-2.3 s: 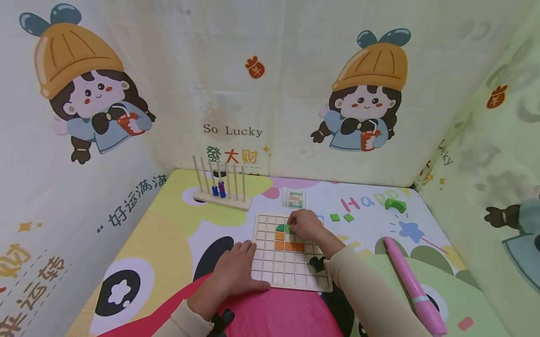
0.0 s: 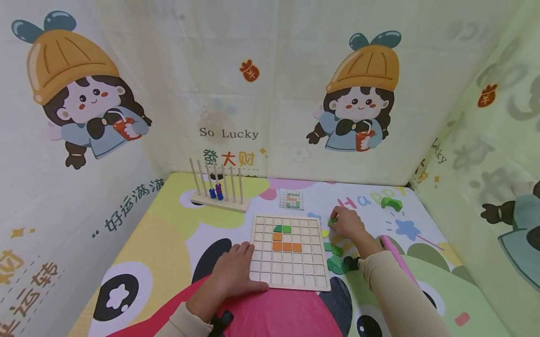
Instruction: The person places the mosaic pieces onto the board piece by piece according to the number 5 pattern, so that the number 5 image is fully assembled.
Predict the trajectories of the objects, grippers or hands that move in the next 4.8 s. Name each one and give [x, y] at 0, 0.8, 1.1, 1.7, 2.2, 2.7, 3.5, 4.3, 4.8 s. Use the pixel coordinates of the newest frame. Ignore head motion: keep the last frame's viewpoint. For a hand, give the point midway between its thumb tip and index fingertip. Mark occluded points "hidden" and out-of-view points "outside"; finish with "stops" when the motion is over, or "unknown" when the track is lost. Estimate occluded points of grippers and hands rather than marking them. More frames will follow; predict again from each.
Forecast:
light green square tile: [333, 218] [302, 226] [296, 229] stops
light green square tile: [345, 217] [345, 217] [345, 217] [345, 217] [345, 217] [345, 217] [345, 217] [325, 218] [310, 225]
right hand: [333, 225] [304, 227] [299, 228] [296, 230] [296, 229] [326, 220] [350, 222] [328, 220] [313, 225]

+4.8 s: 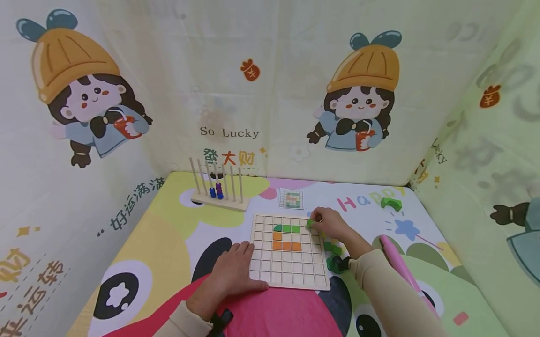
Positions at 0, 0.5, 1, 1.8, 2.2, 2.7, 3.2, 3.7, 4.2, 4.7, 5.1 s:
yellow rounded tile: [325, 233] [325, 233] [325, 233] [325, 233] [325, 233] [325, 231] [325, 225] [314, 234] [305, 242] [305, 246] [305, 246]
right hand: [313, 224] [307, 229] [306, 230] [322, 225] [325, 235] [326, 236] [323, 229] [314, 238] [304, 246] stops

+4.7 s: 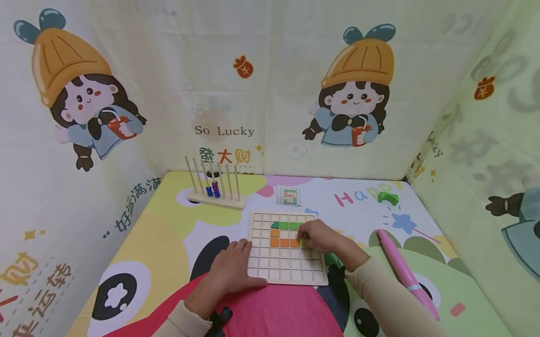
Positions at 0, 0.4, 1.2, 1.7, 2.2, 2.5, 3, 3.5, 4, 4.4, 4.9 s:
dark green square tile: [326, 242] [326, 242] [326, 242] [326, 241] [327, 242] [323, 239] [307, 247] [304, 252] stops
right hand: [301, 244] [301, 245] [328, 242] [326, 246] [328, 245] [324, 242] [309, 249] [305, 255] [303, 256] [311, 245] [336, 245]

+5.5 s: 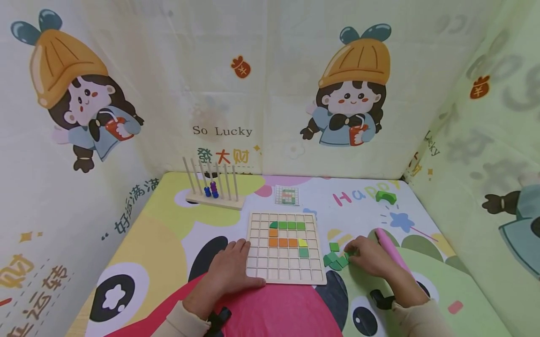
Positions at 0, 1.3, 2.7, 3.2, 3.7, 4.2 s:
dark green square tile: [332, 256] [330, 252] [304, 261] stops
right hand: [348, 259] [333, 251] [303, 266] [308, 255] [327, 252] [325, 264]

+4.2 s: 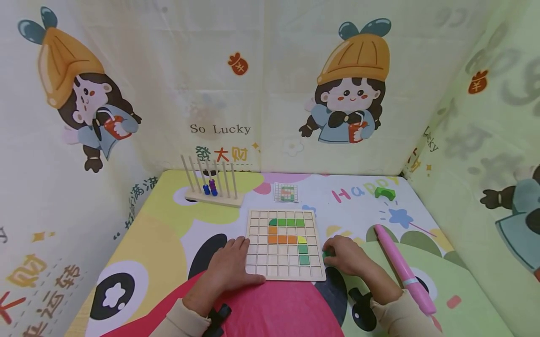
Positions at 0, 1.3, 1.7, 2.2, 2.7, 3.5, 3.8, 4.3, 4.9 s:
dark green rounded tile: [327, 255] [313, 259] [304, 268] stops
right hand: [325, 261] [312, 263] [306, 269] [303, 272] [301, 271] [341, 259] stops

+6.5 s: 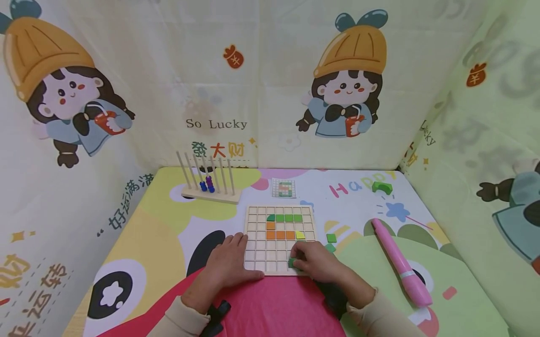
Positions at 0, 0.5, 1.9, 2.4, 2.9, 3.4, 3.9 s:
dark green square tile: [332, 238] [332, 238] [332, 238] [332, 237] [331, 238] [322, 246] [303, 253]
right hand: [292, 265] [292, 269] [330, 252] [331, 254] [331, 254] [323, 248] [306, 254]

